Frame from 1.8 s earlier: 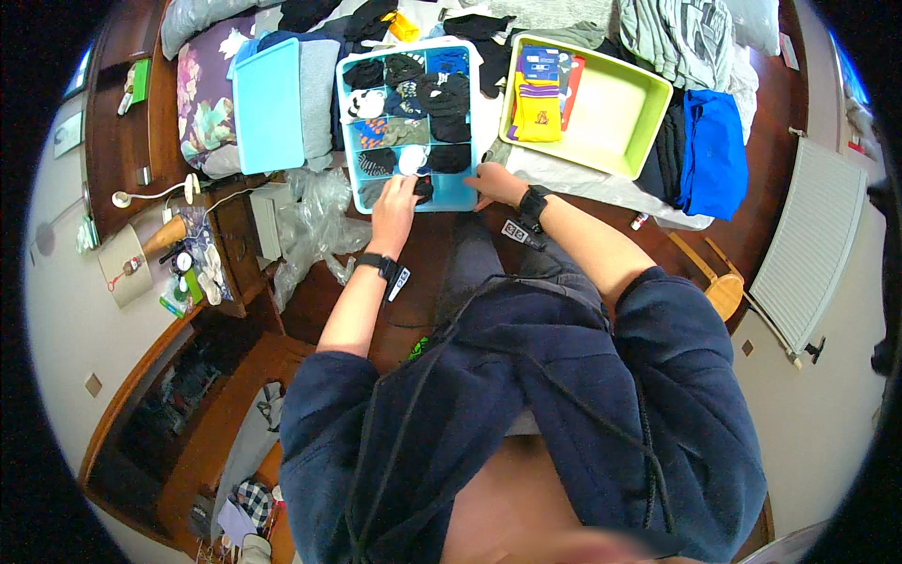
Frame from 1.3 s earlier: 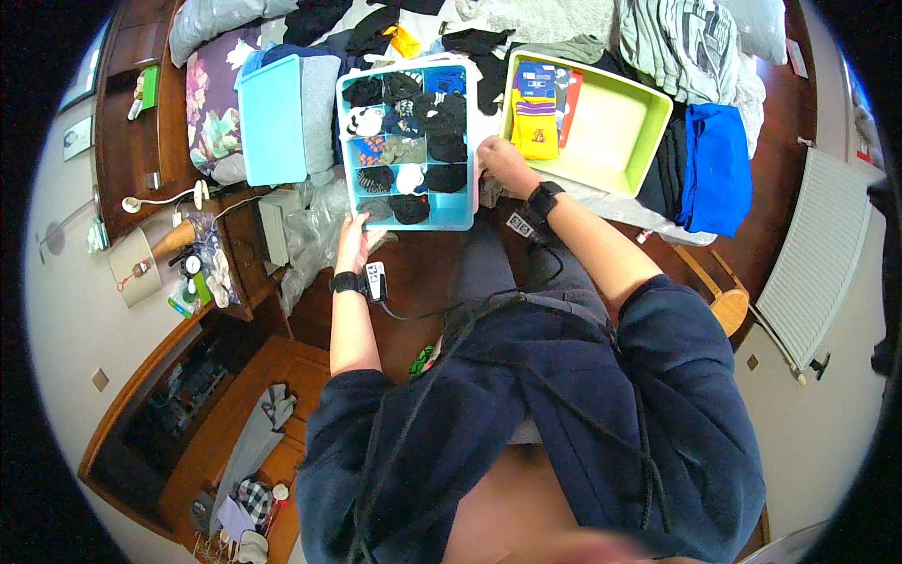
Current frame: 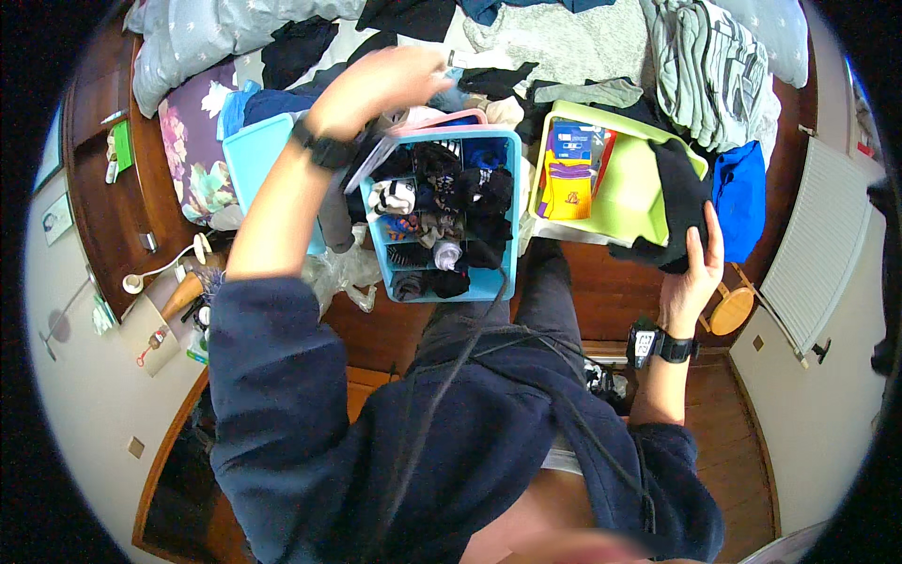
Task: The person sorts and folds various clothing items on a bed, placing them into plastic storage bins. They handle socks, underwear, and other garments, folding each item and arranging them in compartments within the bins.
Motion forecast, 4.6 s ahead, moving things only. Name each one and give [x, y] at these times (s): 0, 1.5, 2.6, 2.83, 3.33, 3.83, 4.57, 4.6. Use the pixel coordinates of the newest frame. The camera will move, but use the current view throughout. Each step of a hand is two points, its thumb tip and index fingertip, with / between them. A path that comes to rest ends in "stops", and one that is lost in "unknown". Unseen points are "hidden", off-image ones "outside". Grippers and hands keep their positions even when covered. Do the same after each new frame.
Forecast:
black sock: [679, 202] [686, 380] [712, 451] [716, 450] [702, 452] [705, 438] [723, 432] [724, 431]
black sock: [496, 80] [645, 365] [698, 449] [701, 448] [693, 451] [700, 436] [722, 427] [723, 426]
left hand: [443, 84]/[431, 78] [634, 374]/[655, 348] [672, 444]/[687, 441] [661, 444]/[676, 441] [671, 455]/[668, 434] [683, 446]/[675, 424] [668, 440]/[682, 419] [669, 435]/[682, 412]
right hand: [690, 231]/[702, 206] [696, 393]/[714, 365] [689, 469]/[727, 448] [709, 463]/[733, 446] [735, 475]/[763, 443] [771, 449]/[779, 428] [780, 435]/[785, 421] [780, 437]/[788, 424]

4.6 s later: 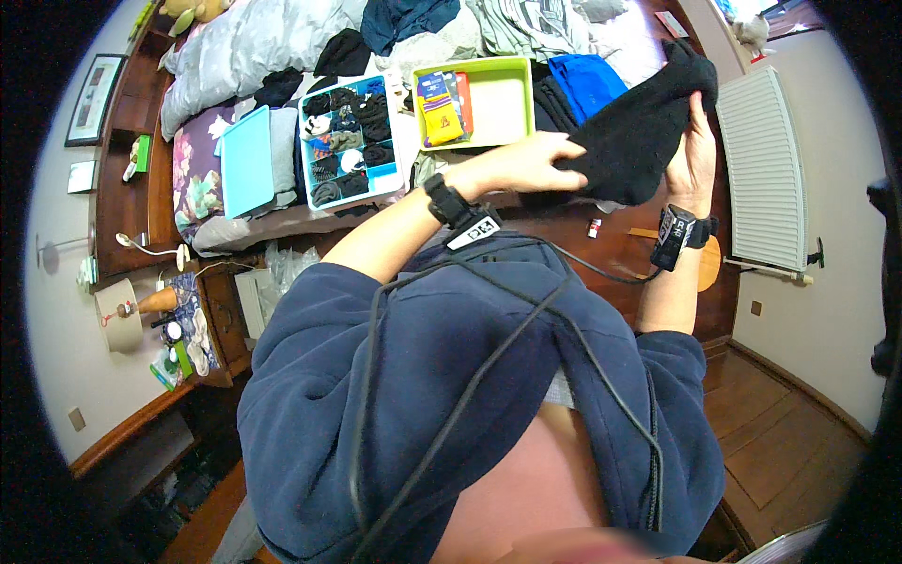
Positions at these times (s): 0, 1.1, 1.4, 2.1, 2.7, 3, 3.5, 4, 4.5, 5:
black sock: [637, 138] [623, 133] [625, 135] [611, 139] [638, 126] [631, 128] [613, 146] [597, 140] stops
black sock: [627, 133] [613, 125] [616, 130] [600, 133] [631, 123] [625, 122] [607, 141] [591, 138] [594, 129] [595, 139]
left hand: [583, 182]/[585, 166] [539, 152]/[551, 108] [536, 166]/[547, 148] [510, 125]/[515, 122] [606, 170]/[598, 139] [596, 180]/[597, 160] [563, 154]/[564, 151] [584, 116]/[593, 122] [544, 84]/[533, 83] [571, 139]/[580, 139]
right hand: [698, 94]/[681, 74] [704, 120]/[698, 104] [708, 123]/[700, 102] [689, 121]/[670, 96] [677, 102]/[649, 79] [681, 96]/[665, 79] [685, 117]/[694, 113] [618, 152]/[612, 132] [649, 164]/[620, 145] [635, 127]/[600, 121]

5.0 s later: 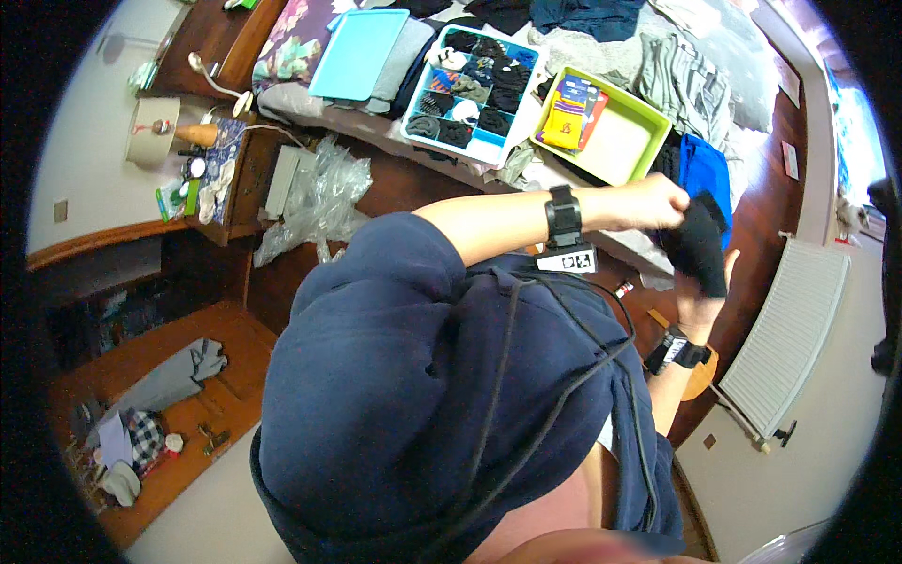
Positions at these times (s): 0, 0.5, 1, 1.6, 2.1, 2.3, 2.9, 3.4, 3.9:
black sock: [699, 245] [699, 223] [704, 279] [694, 213] [660, 235] [642, 222] [520, 167] [492, 151] [490, 157]
black sock: [695, 241] [701, 215] [700, 273] [695, 201] [656, 232] [639, 219] [516, 164] [491, 150] [489, 156]
left hand: [678, 230]/[684, 234] [682, 202]/[693, 199] [678, 274]/[678, 278] [679, 196]/[685, 187] [639, 232]/[636, 227] [622, 217]/[628, 213] [523, 182]/[527, 161] [476, 158]/[499, 144] [478, 165]/[493, 159]
right hand: [730, 254]/[706, 228] [667, 250]/[677, 218] [723, 229]/[730, 223] [711, 231]/[697, 220] [645, 255]/[664, 213] [635, 243]/[643, 204] [528, 180]/[518, 173] [492, 173]/[496, 180] [482, 196]/[496, 183]

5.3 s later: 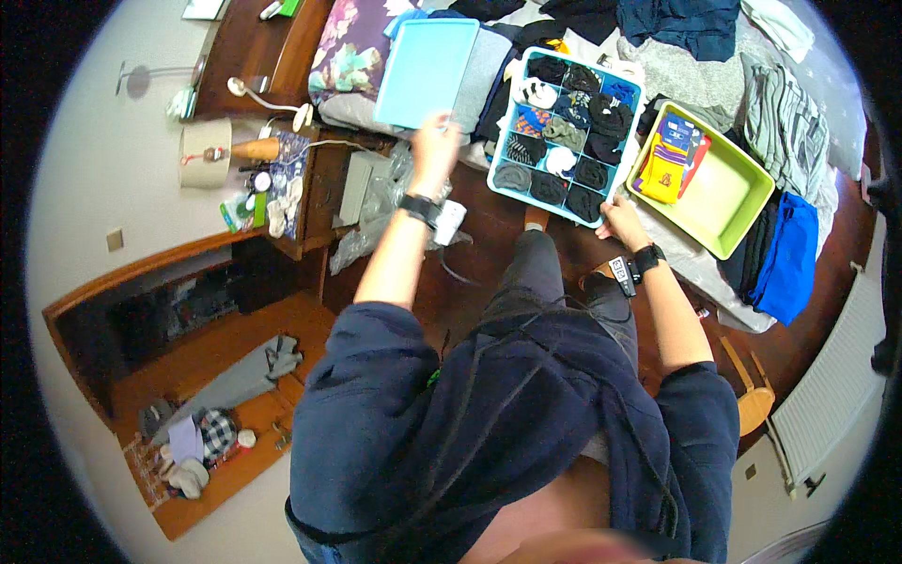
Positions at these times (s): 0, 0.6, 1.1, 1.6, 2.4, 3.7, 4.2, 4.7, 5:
blue compartment organizer box: [567, 137] [567, 135] [567, 135] [567, 135] [573, 129] [571, 128] [576, 151] [573, 410] [555, 513]
light blue plastic lid: [427, 73] [445, 81] [484, 85] [571, 143] [569, 141] [563, 138] [568, 148] [598, 354] [576, 477]
left hand: [458, 130]/[451, 119] [393, 93]/[392, 94] [414, 108]/[420, 100] [514, 124]/[511, 130] [538, 111]/[520, 82] [521, 112]/[513, 111] [527, 84]/[532, 85] [640, 288]/[653, 279] [603, 456]/[620, 431]
right hand: [600, 203]/[602, 206] [622, 232]/[617, 235] [623, 190]/[624, 184] [628, 173]/[633, 174] [620, 147]/[640, 133] [608, 153]/[605, 161] [615, 192]/[608, 186] [574, 431]/[589, 409] [539, 503]/[552, 491]

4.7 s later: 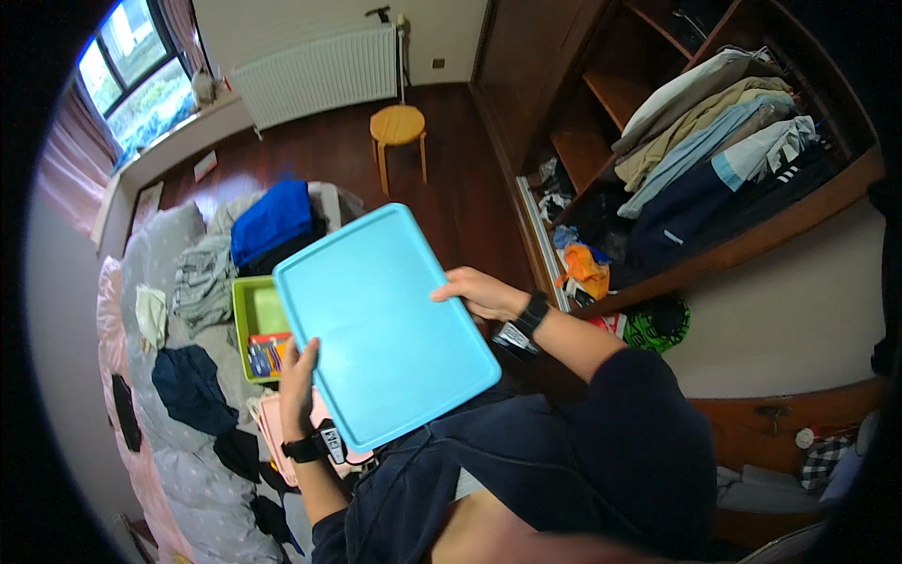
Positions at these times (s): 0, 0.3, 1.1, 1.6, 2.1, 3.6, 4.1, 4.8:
blue compartment organizer box: [385, 330] [494, 234] [556, 104] [590, 87] [604, 89] [625, 93] [639, 110] [631, 78]
light blue plastic lid: [385, 326] [486, 237] [552, 116] [590, 98] [606, 96] [634, 91] [649, 105] [643, 74]
left hand: [315, 345]/[314, 335] [432, 252]/[423, 251] [518, 93]/[515, 96] [567, 70]/[566, 77] [581, 63]/[574, 75] [604, 74]/[603, 88] [545, 53]/[548, 62] [569, 13]/[582, 20]
right hand: [434, 294]/[422, 295] [547, 228]/[533, 229] [595, 128]/[586, 133] [615, 122]/[615, 124] [625, 119]/[625, 120] [640, 123]/[637, 132] [656, 121]/[653, 128] [641, 78]/[641, 81]

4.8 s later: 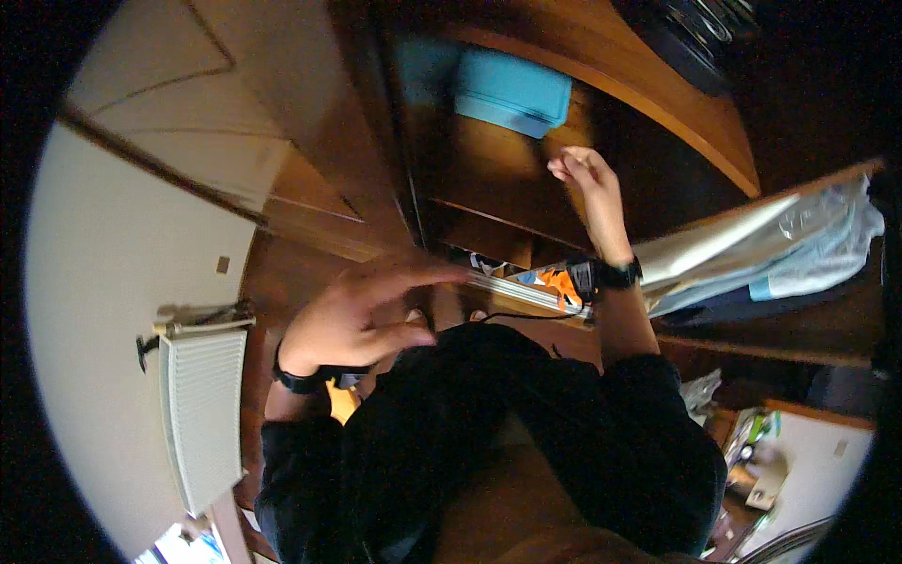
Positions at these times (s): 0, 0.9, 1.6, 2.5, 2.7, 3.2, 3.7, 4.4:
green plastic bin with sock packs: outside outside outside [502, 544] [510, 550] outside outside outside
pale pink plastic lid: hidden [596, 553] [596, 553] [595, 552] [592, 548] [594, 547] [641, 545] [642, 535]
left hand: [433, 346]/[448, 278] outside [630, 408]/[628, 406] [611, 510]/[613, 502] [611, 505]/[611, 501] [617, 504]/[614, 503] [658, 500]/[656, 500] [668, 499]/[665, 497]
right hand: [576, 160]/[569, 153] [577, 546]/[587, 547] [511, 535]/[510, 528] [467, 525]/[463, 524] [476, 532]/[473, 530] [486, 554]/[483, 551] outside outside/[516, 560]

